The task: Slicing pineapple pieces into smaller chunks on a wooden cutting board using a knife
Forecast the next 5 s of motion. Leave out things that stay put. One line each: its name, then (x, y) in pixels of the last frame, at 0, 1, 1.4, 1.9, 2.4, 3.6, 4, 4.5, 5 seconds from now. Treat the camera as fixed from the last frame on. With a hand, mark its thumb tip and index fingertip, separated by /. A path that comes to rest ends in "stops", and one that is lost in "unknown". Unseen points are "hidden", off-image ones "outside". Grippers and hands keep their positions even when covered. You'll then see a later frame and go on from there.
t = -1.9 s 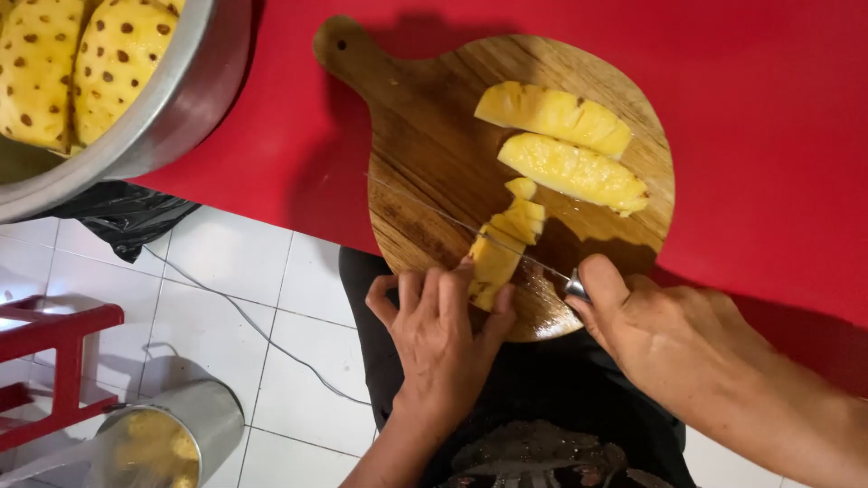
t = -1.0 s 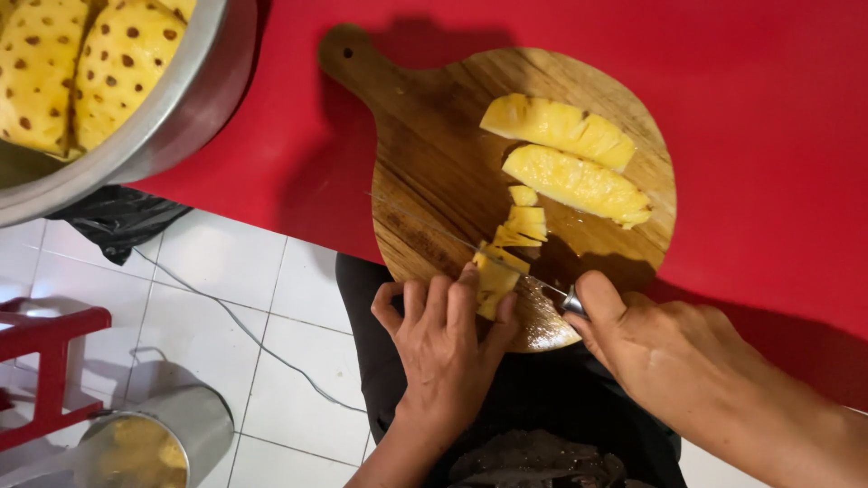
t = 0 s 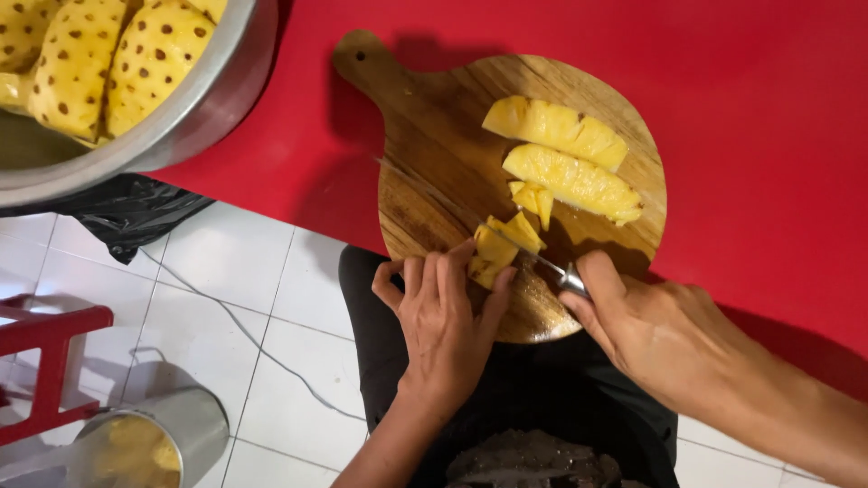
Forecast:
kitchen knife: (505, 239) (513, 263) (509, 250) (514, 268) (502, 234) (504, 265) (507, 261) (521, 276) (479, 255)
chopped pineapple piece: (503, 244) (505, 241) (501, 243) (499, 239) (504, 228) stops
left hand: (508, 267)/(472, 253) (496, 263)/(474, 250) (502, 277)/(463, 268) (479, 272)/(462, 268) (477, 262)/(468, 262) (493, 280)/(472, 272) (493, 277)/(472, 274) (494, 276)/(475, 275) (487, 272)/(476, 277)
right hand: (568, 308)/(603, 298) (573, 325)/(605, 309) (566, 314)/(599, 300) (578, 338)/(614, 321) (568, 303)/(599, 295) (567, 336)/(603, 330) (575, 338)/(608, 325) (593, 353)/(627, 335) (536, 317)/(566, 302)

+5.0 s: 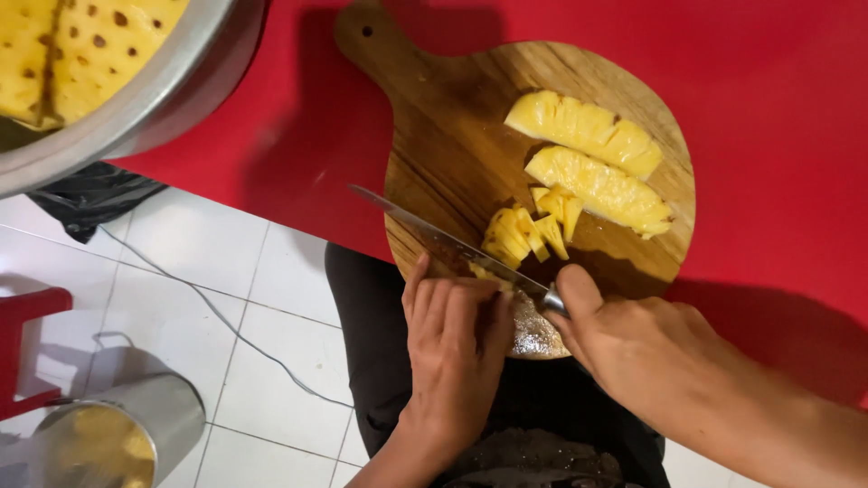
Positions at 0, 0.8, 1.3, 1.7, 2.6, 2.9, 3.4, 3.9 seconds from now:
kitchen knife: (488, 263) (584, 314) (536, 317) (552, 287) (633, 215) (641, 209) (625, 202) (579, 216)
chopped pineapple piece: (519, 236) (534, 222) (534, 222) (534, 222) (590, 152) (618, 158) stops
pineapple wedge: (599, 190) (599, 190) (599, 190) (608, 194) (480, 143) (531, 222) (526, 229) (509, 220)
pineapple wedge: (585, 130) (585, 130) (611, 144) (614, 142) (419, 144) (497, 225) (467, 209) (445, 157)
left hand: (505, 291)/(494, 297) (654, 270)/(645, 235) (586, 198)/(608, 107) (591, 185)/(592, 144) (468, 132)/(460, 140) (514, 245)/(486, 209) (597, 358)/(565, 263) (482, 298)/(457, 216)
right hand: (548, 333)/(581, 318) (597, 326)/(634, 322) (572, 356)/(602, 339) (614, 329)/(638, 305) (698, 285)/(731, 263) (715, 277)/(721, 269) (691, 283)/(716, 269) (646, 291)/(670, 285)

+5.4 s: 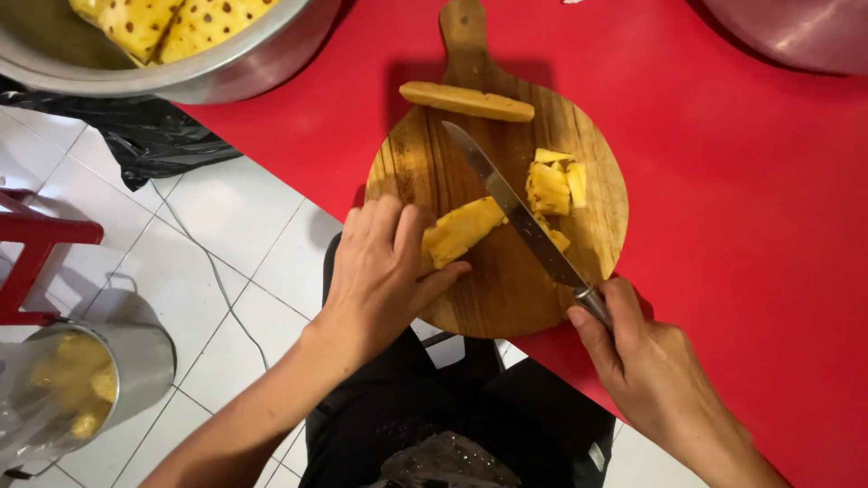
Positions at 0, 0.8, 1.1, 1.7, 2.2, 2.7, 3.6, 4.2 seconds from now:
kitchen knife: (533, 232) (571, 209) (548, 225) (523, 248) (517, 256) (516, 257) (519, 262) (509, 274)
pineapple wedge: (461, 229) (487, 224) (471, 229) (474, 255) (497, 250) (481, 266) (478, 246) (483, 259)
left hand: (466, 262)/(422, 231) (517, 239)/(477, 210) (480, 253)/(445, 208) (450, 274)/(443, 286) (485, 222)/(477, 238) (466, 254)/(438, 272) (484, 248)/(472, 249) (478, 244)/(459, 257)
right hand: (579, 320)/(602, 313) (611, 306)/(632, 295) (595, 314)/(611, 306) (566, 324)/(594, 321) (557, 324)/(583, 325) (557, 328)/(585, 327) (560, 345)/(595, 348) (573, 346)/(600, 350)

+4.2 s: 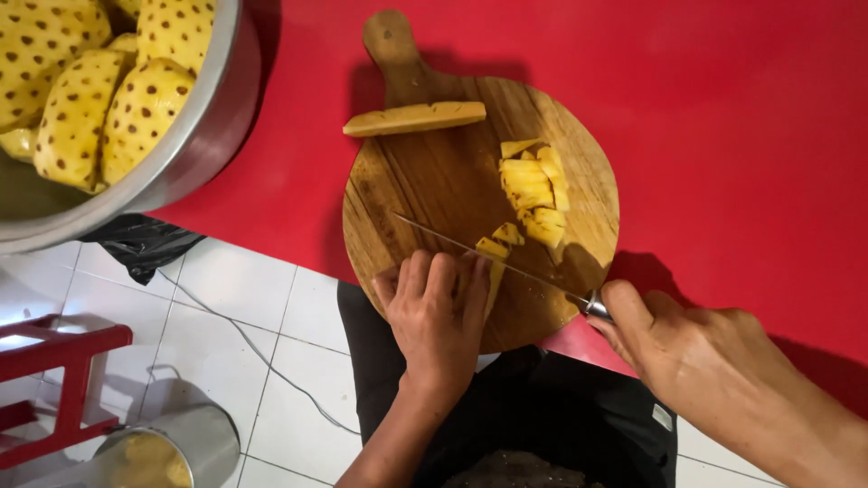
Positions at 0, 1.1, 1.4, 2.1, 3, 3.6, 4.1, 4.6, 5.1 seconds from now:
kitchen knife: (522, 272) (515, 274) (495, 265) (515, 288) (499, 269) (482, 259) (499, 280) (476, 247) (500, 275)
pineapple wedge: (490, 274) (487, 275) (485, 277) (487, 287) (474, 289) stops
left hand: (480, 258)/(465, 277) (474, 260)/(458, 290) (471, 265)/(456, 286) (468, 273)/(458, 289) (496, 282)/(457, 275) (494, 280)/(460, 270) (473, 280)/(457, 281) (474, 280)/(456, 283) (473, 271)/(455, 288)
right hand: (610, 329)/(640, 325) (618, 336)/(629, 318) (588, 294)/(594, 273) (594, 347)/(626, 327) (574, 330)/(593, 279) (617, 293)/(594, 293) (573, 336)/(594, 312) (543, 307)/(570, 291) (575, 330)/(616, 330)

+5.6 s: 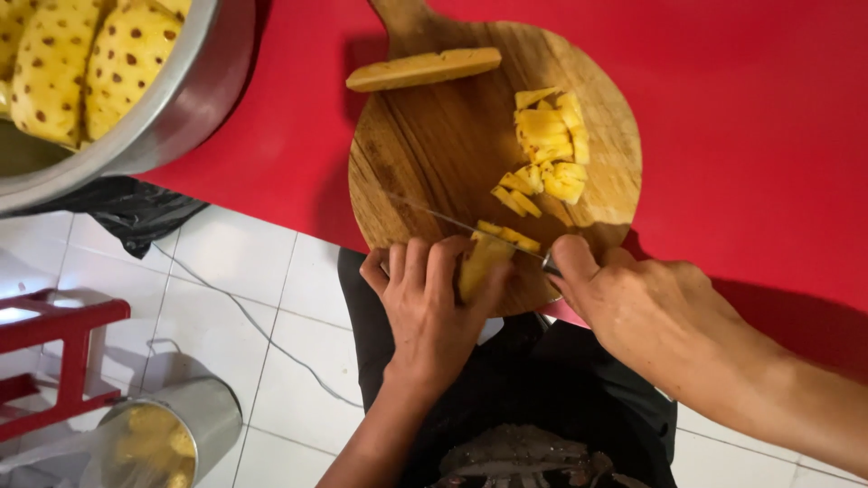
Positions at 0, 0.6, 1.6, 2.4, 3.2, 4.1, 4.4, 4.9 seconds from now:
kitchen knife: (491, 237) (519, 232) (500, 240) (510, 212) (494, 216) (489, 230) (489, 218) (506, 239)
pineapple wedge: (483, 266) (489, 248) (487, 251) (495, 240) (494, 230) (493, 235) stops
left hand: (502, 256)/(467, 246) (505, 255)/(469, 240) (504, 256)/(471, 244) (512, 240)/(476, 235) (488, 237)/(474, 250) (486, 237)/(472, 248) (483, 242)/(467, 260) (495, 253)/(467, 257)
right hand: (592, 270)/(595, 260) (586, 298)/(614, 265) (577, 295)/(610, 280) (568, 260)/(602, 238) (558, 270)/(591, 254) (568, 280)/(593, 274) (560, 273)/(588, 241) (571, 311)/(604, 281)

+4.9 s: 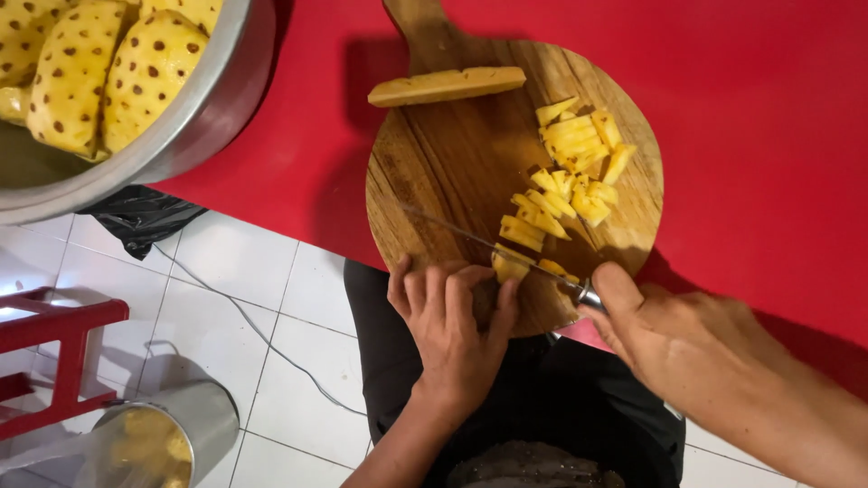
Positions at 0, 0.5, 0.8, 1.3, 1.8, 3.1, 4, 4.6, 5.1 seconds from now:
kitchen knife: (521, 259) (494, 254) (511, 253) (480, 246) (487, 230) (482, 260) (512, 189) (543, 205) (549, 207)
chopped pineapple piece: (582, 150) (582, 150) (582, 150) (582, 150) (582, 150) (582, 150) (589, 145) (612, 153) (612, 153)
left hand: (513, 277)/(485, 281) (507, 277)/(483, 285) (498, 279)/(485, 274) (500, 276)/(482, 276) (496, 273)/(481, 285) (502, 274)/(482, 280) (578, 276)/(568, 236) (564, 218)/(539, 177) (612, 239)/(591, 196)
right hand: (586, 335)/(620, 305) (575, 291)/(602, 276) (566, 318)/(606, 294) (556, 286)/(583, 277) (552, 300)/(594, 285) (572, 302)/(592, 306) (649, 199)/(639, 206) (700, 193)/(641, 198) (712, 188)/(647, 201)

